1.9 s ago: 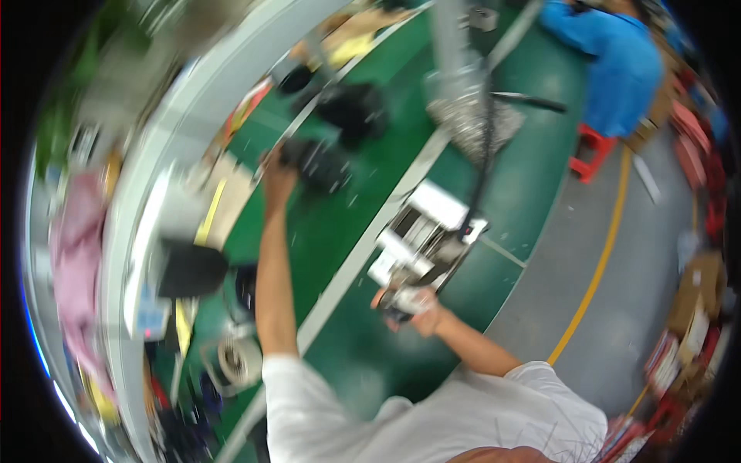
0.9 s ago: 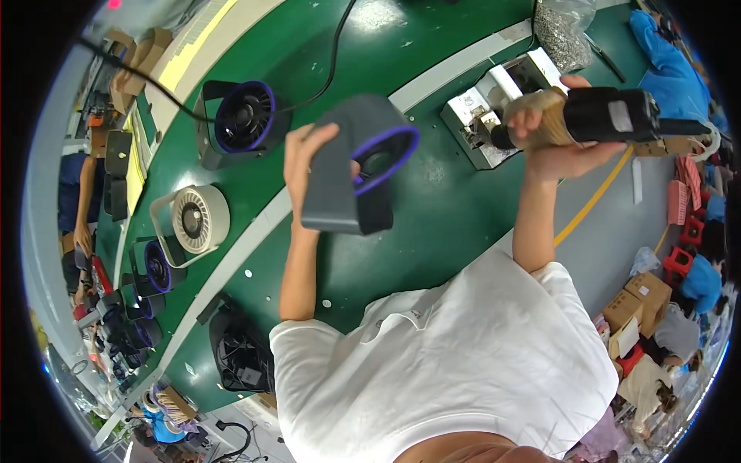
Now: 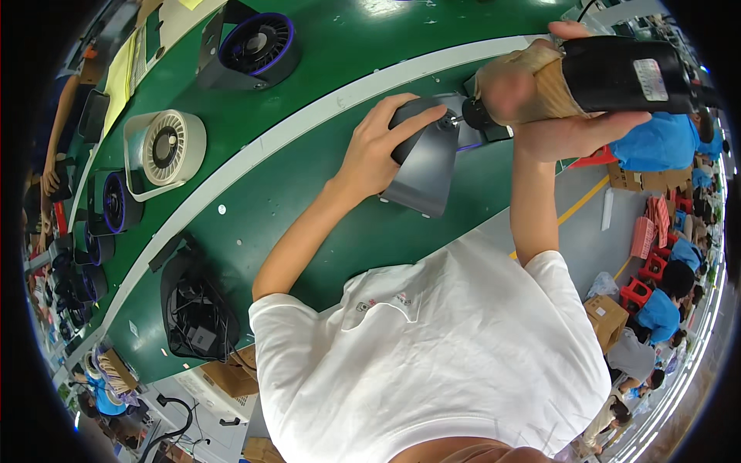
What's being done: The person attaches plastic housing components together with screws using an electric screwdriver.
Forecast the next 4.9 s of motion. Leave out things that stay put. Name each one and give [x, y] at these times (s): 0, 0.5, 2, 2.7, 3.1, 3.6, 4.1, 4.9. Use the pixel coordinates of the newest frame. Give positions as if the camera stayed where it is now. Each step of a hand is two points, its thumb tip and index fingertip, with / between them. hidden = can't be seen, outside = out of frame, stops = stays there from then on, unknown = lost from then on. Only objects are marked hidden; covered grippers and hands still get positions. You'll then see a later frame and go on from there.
black electric screwdriver with taped grip: [579, 79] [564, 70] [559, 60] [533, 54] [520, 65] [557, 94] [540, 110] [545, 123]
dark gray fan with purple ring: [428, 153] [430, 152] [409, 129] [408, 129] [407, 135] [365, 97] [267, 61] [267, 61]
left hand: [422, 145]/[444, 110] [413, 138]/[441, 107] [380, 132]/[426, 153] [384, 132]/[427, 152] [383, 135]/[426, 153] [327, 89]/[348, 89] outside outside
right hand: [651, 143]/[556, 25] [601, 105]/[541, 55] [637, 69]/[542, 5] [619, 78]/[516, 6] [571, 77]/[465, 33] [606, 129]/[524, 60] [564, 125]/[510, 94] [529, 124]/[526, 100]

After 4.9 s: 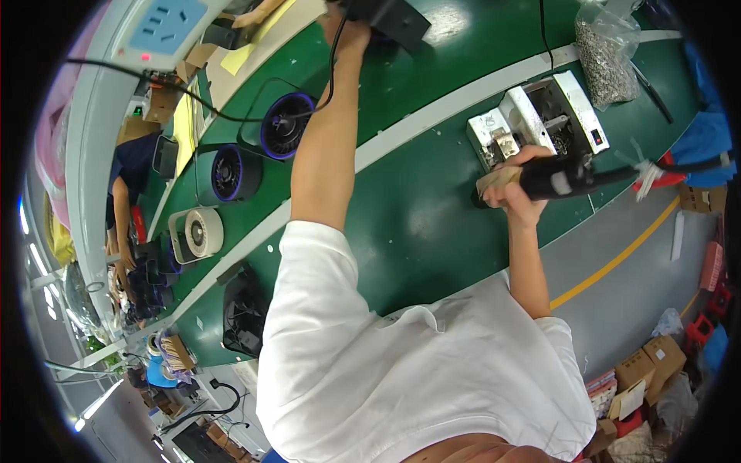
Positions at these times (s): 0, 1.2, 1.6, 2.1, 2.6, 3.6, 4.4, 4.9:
black electric screwdriver with taped grip: [538, 181] [464, 144] [430, 159] [556, 157] [536, 120] [420, 185] [493, 141] [480, 154]
dark gray fan with purple ring: [388, 17] [426, 209] [432, 213] [421, 192] [433, 180] [437, 182] [321, 80] [297, 97]
left hand: [359, 22]/[345, 11] [412, 203]/[416, 181] [411, 203]/[420, 181] [404, 188]/[393, 156] [408, 191]/[444, 203] [412, 195]/[445, 209] [278, 68]/[282, 62] outside
right hand: [511, 189]/[517, 151] [428, 141]/[426, 77] [389, 160]/[396, 111] [513, 132]/[527, 96] [503, 100]/[521, 81] [361, 181]/[376, 145] [465, 168]/[493, 117] [465, 182]/[485, 133]

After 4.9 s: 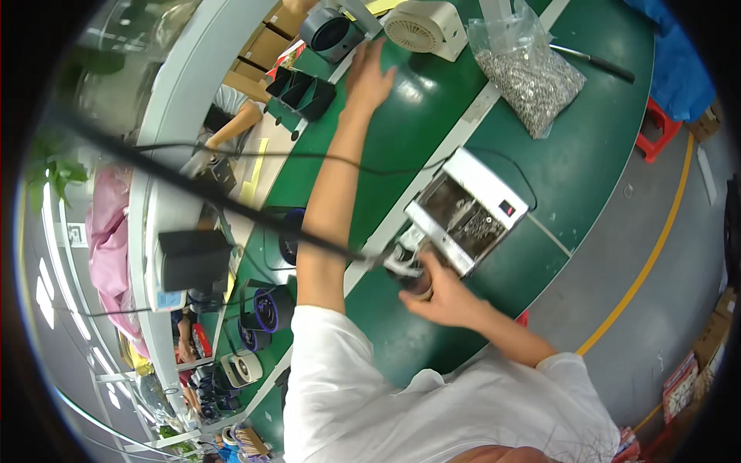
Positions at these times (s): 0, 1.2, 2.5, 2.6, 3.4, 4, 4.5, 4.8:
black electric screwdriver with taped grip: [411, 270] [442, 278] [339, 288] [314, 306] [297, 327] [321, 338] [415, 250] [370, 281]
cream white fan: [424, 29] [330, 240] [376, 326] [376, 327] [378, 330] [375, 333] [389, 301] [387, 301]
left hand: [396, 67]/[382, 38] [322, 224]/[302, 216] [385, 321]/[366, 306] [386, 321]/[366, 305] [388, 320]/[365, 306] [384, 321]/[360, 299] [377, 300]/[409, 303] [379, 305]/[412, 311]
right hand: [404, 297]/[410, 250] [425, 312]/[429, 259] [358, 332]/[299, 241] [338, 349]/[278, 279] [295, 377]/[291, 284] [343, 386]/[300, 297] [419, 294]/[407, 198] [391, 336]/[338, 225]

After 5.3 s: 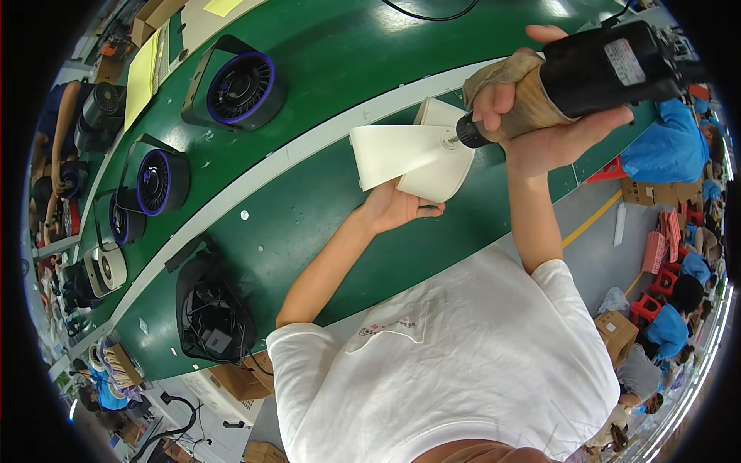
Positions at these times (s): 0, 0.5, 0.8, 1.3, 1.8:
black electric screwdriver with taped grip: [567, 83] [563, 99] [557, 114] [540, 105] [575, 150]
left hand: [403, 154]/[444, 170] [401, 157]/[442, 173] [401, 156]/[442, 168] [413, 157]/[448, 170] [402, 142]/[435, 154]
right hand: [636, 140]/[524, 28] [621, 158]/[480, 46] [614, 155]/[501, 55] [607, 137]/[495, 61] [611, 172]/[538, 96]

